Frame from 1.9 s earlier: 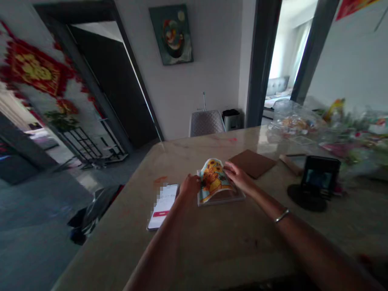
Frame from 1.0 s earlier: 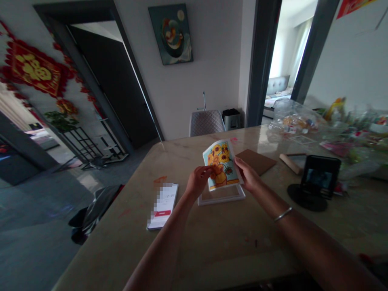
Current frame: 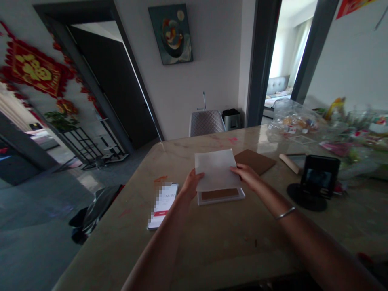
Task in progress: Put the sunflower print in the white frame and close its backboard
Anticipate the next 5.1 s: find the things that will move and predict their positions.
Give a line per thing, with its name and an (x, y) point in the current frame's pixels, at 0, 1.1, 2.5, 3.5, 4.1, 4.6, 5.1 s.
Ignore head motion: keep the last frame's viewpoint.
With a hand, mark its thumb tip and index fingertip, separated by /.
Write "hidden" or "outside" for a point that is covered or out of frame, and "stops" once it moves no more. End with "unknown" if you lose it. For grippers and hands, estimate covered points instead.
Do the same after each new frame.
sunflower print: (216, 170) (218, 182) (220, 183) (221, 184) stops
white picture frame: (221, 192) (221, 192) (221, 192) (221, 185) stops
left hand: (204, 173)/(205, 169) (200, 182)/(198, 174) (199, 183)/(201, 178) (206, 206)/(202, 180) (207, 193)/(202, 181) (200, 178)/(196, 174) (206, 184)/(198, 172)
right hand: (230, 169)/(227, 169) (232, 178)/(233, 171) (235, 177)/(231, 174) (237, 198)/(232, 175) (236, 185)/(232, 175) (246, 171)/(251, 163) (245, 170)/(249, 168)

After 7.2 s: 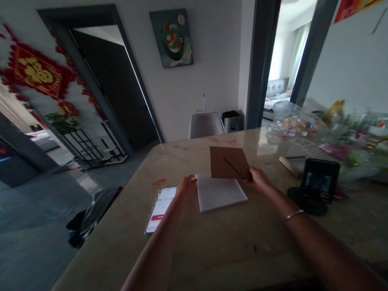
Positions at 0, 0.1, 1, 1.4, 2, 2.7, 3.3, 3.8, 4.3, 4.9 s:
brown backboard: (230, 162) (227, 167) (221, 171) (219, 178) (221, 181) (223, 184) (221, 187) stops
left hand: (195, 180)/(197, 181) (194, 179)/(196, 181) (197, 186)/(199, 184) (198, 185)/(202, 184) (199, 189)/(203, 185) (199, 192)/(204, 187) (200, 192)/(204, 187) (200, 192)/(203, 186) (200, 192)/(202, 185) (200, 193)/(201, 184)
right hand: (248, 168)/(244, 168) (246, 169)/(243, 169) (242, 171)/(237, 169) (238, 174)/(235, 173) (238, 178)/(235, 176) (240, 182)/(239, 181) (239, 180)/(239, 183) stops

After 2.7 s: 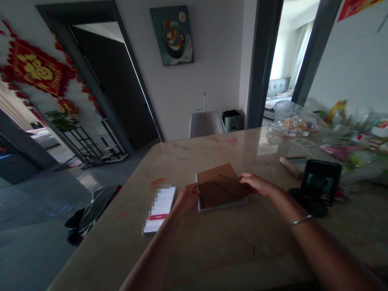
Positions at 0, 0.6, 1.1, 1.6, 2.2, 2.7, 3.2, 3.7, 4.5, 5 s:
white picture frame: (222, 205) (222, 205) (222, 205) (222, 205) (220, 190) (222, 189) (221, 188) (221, 188) (216, 188) (218, 191)
right hand: (240, 183)/(238, 181) (238, 181)/(239, 184) (236, 181)/(239, 186) (236, 180)/(239, 185) (237, 180)/(240, 185) (238, 179)/(240, 184) (237, 179)/(239, 180) (237, 178)/(239, 178) (235, 181)/(236, 177) (234, 177)/(234, 180)

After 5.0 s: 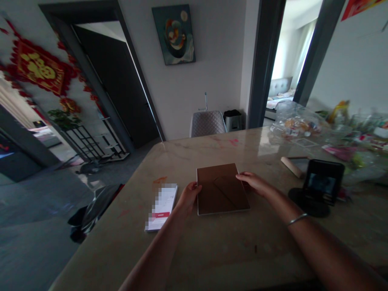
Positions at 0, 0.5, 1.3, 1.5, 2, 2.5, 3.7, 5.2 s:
white picture frame: (221, 189) (223, 191) (225, 195) (223, 203) (220, 202) (221, 182) (218, 183) (222, 193)
brown backboard: (221, 188) (223, 190) (225, 194) (223, 203) (220, 202) (221, 182) (218, 182) (222, 192)
right hand: (236, 176)/(236, 179) (238, 171)/(238, 176) (238, 171)/(238, 175) (234, 174)/(233, 178) (230, 182)/(228, 182) unknown

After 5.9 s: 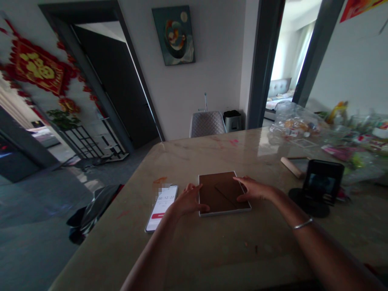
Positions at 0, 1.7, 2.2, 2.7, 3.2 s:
white picture frame: (222, 193) (222, 193) (222, 192) (219, 183) (224, 183)
brown backboard: (222, 192) (222, 192) (222, 191) (219, 182) hidden
left hand: (209, 208)/(202, 184) (219, 211)/(206, 181) unknown
right hand: (237, 198)/(233, 177) (236, 207)/(229, 176) (233, 184)/(231, 171) (232, 180)/(231, 170) (226, 188)/(218, 184)

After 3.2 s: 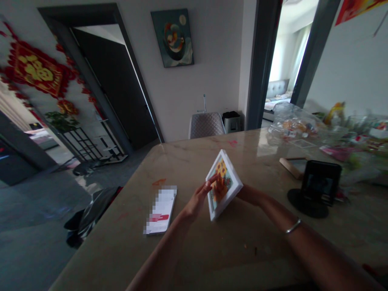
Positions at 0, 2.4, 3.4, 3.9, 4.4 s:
sunflower print: (221, 183) (222, 191) stops
left hand: (209, 183)/(219, 177) (201, 180)/(206, 184) (194, 174)/(197, 194) unknown
right hand: (224, 190)/(216, 186) (236, 176)/(237, 182) (243, 164)/(246, 182) (240, 168)/(243, 184) (239, 169)/(243, 186)

